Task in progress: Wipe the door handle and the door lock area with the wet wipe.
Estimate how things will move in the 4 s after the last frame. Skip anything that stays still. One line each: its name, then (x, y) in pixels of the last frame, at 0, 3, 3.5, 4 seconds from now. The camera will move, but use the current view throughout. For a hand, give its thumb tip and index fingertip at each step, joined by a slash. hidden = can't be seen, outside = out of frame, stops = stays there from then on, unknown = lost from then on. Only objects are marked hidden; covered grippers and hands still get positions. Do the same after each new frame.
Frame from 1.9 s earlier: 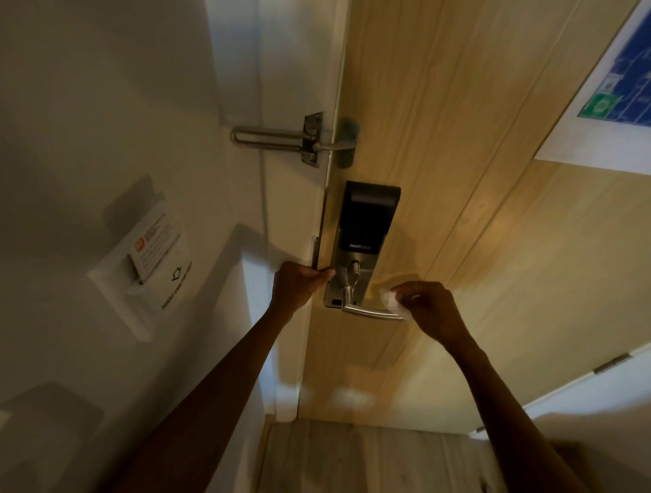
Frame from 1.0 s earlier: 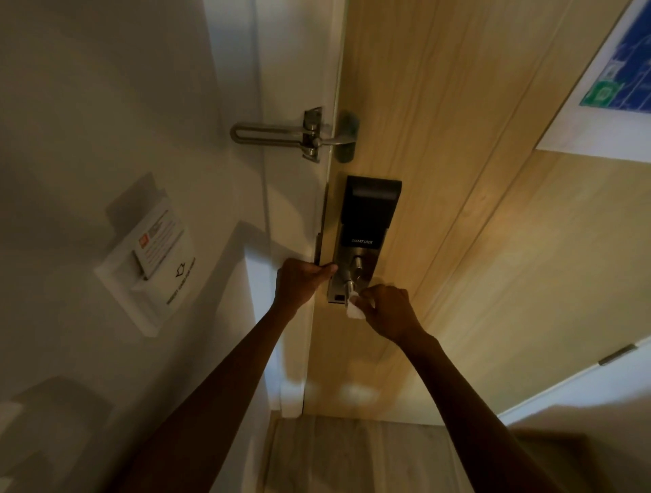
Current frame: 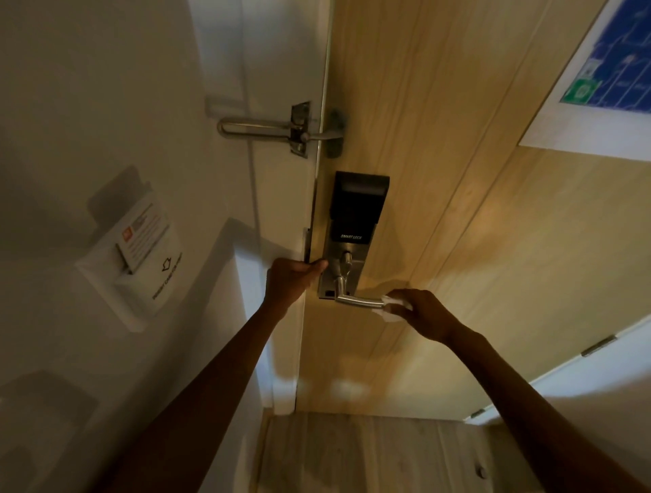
white wet wipe: (391, 308) hidden (412, 305) hidden
left hand: (324, 262)/(316, 280) (321, 249)/(325, 257) stops

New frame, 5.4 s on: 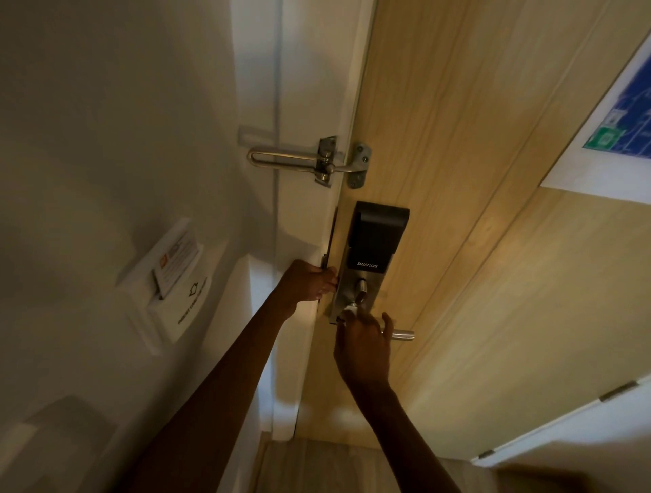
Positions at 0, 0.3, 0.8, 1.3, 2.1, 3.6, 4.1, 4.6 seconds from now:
white wet wipe: (351, 309) (355, 315) (352, 312) (354, 317) hidden (409, 348) (407, 347) (403, 332)
left hand: (337, 269)/(337, 280) (336, 269)/(337, 281) (336, 271)/(337, 280) (337, 270)/(338, 280) (337, 272)/(337, 283) (331, 297)/(329, 315) (332, 297)/(339, 313) (332, 295)/(333, 312)
right hand: (341, 332)/(343, 317) (361, 319)/(361, 304) (348, 304)/(357, 306) (346, 314)/(354, 308) (360, 322)/(357, 329) (413, 339)/(411, 339) (417, 336)/(411, 335) (412, 324)/(403, 324)

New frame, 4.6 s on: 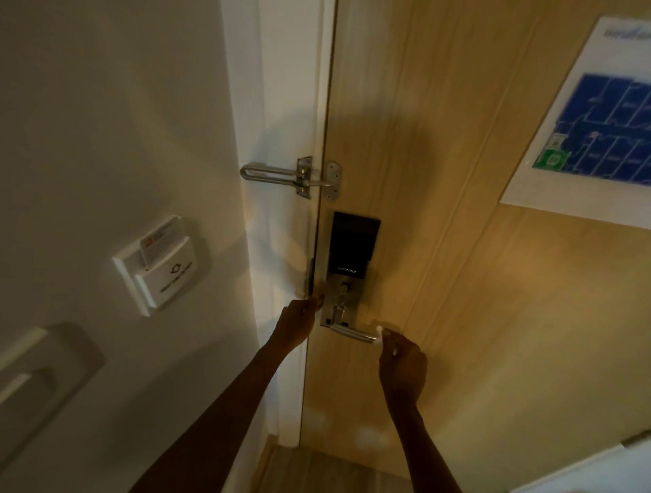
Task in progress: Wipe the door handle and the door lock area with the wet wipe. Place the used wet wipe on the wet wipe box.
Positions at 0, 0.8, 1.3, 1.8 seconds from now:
white wet wipe: (379, 335) (564, 473) outside outside
left hand: (317, 296)/(321, 313) (461, 426)/(446, 416) outside outside
right hand: (388, 329)/(382, 328) (576, 463)/(570, 461) outside outside

